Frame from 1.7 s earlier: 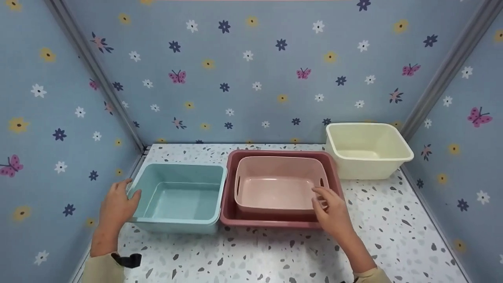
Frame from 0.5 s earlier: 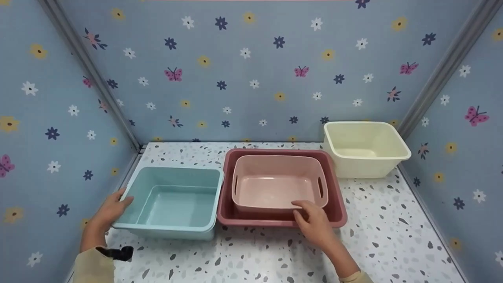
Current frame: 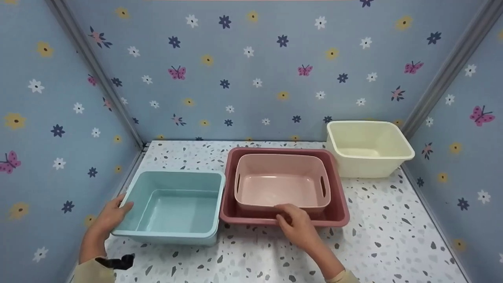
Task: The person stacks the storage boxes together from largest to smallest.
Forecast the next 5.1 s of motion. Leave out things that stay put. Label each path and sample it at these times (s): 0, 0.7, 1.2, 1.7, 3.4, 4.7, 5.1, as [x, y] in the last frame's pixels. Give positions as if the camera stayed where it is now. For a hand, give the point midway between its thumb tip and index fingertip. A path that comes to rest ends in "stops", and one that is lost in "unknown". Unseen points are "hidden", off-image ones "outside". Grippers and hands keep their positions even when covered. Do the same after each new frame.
light blue plastic storage box: [172, 207] [169, 214] [168, 215] [168, 214] [156, 199] [206, 166] [227, 162]
right hand: [269, 208] [215, 220] [210, 213] [211, 214] [209, 198] [261, 165] [282, 160]

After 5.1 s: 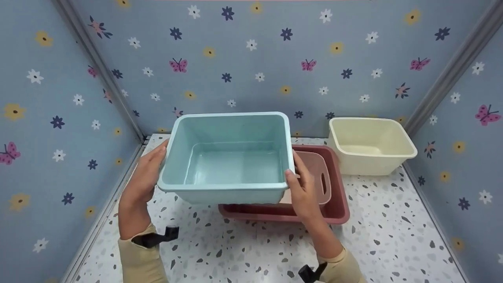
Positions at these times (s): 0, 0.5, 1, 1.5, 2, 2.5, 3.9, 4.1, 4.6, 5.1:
light blue plastic storage box: [228, 157] [247, 153] [265, 152] [279, 152] [284, 154] [286, 158] [282, 165] stops
left hand: [163, 139] [182, 133] [202, 131] [216, 129] [225, 135] [230, 139] [230, 151] [230, 150] [230, 151] [230, 155]
right hand: [283, 156] [305, 152] [322, 152] [336, 153] [338, 154] [337, 156] [327, 166] stops

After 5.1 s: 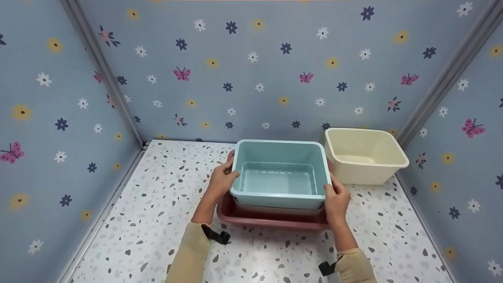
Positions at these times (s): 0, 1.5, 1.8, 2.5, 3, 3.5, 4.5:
left hand: [230, 160] [231, 170] stops
right hand: [322, 174] [318, 183] [318, 184] [317, 182] [316, 181] [322, 177] [337, 158]

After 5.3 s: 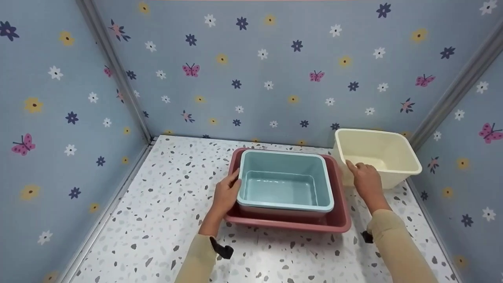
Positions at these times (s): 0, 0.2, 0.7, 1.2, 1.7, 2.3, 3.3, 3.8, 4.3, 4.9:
cream plastic storage box: [376, 157] [375, 158] [376, 161] [377, 166] [379, 170] [380, 174] [386, 187] [387, 191] [389, 195] [390, 198]
right hand: [346, 162] [345, 163] [345, 167] [346, 171] [347, 177] [348, 181] [349, 194] [351, 199] [352, 204] [352, 208]

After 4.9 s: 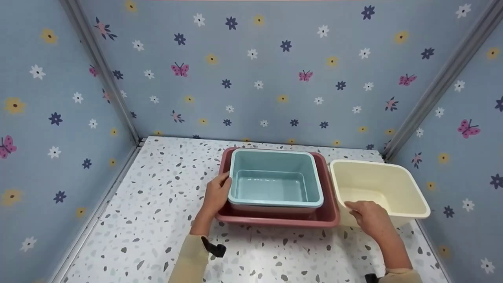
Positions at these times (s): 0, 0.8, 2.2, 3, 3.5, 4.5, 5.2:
cream plastic storage box: [377, 193] [379, 198] [383, 207] [383, 210] [385, 213] [387, 217] [386, 217]
left hand: [226, 170] [224, 171] [223, 171] [221, 172] [221, 172] [220, 171] [258, 188]
right hand: [342, 204] [343, 213] [345, 223] [345, 226] [346, 231] [347, 236] [371, 216]

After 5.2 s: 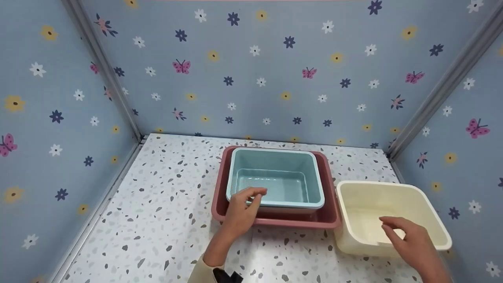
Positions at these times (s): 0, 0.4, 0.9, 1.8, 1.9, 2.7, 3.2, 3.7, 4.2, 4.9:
cream plastic storage box: [391, 219] [391, 219] [391, 219] [391, 219] [391, 219] [389, 219] [392, 217] [400, 207] [407, 202] [384, 185]
left hand: [259, 188] [283, 201] [309, 209] [330, 218] [331, 217] [341, 218] [341, 214] [342, 207] [343, 201] [318, 181]
right hand: [374, 218] [398, 207] [427, 197] [430, 200] unknown

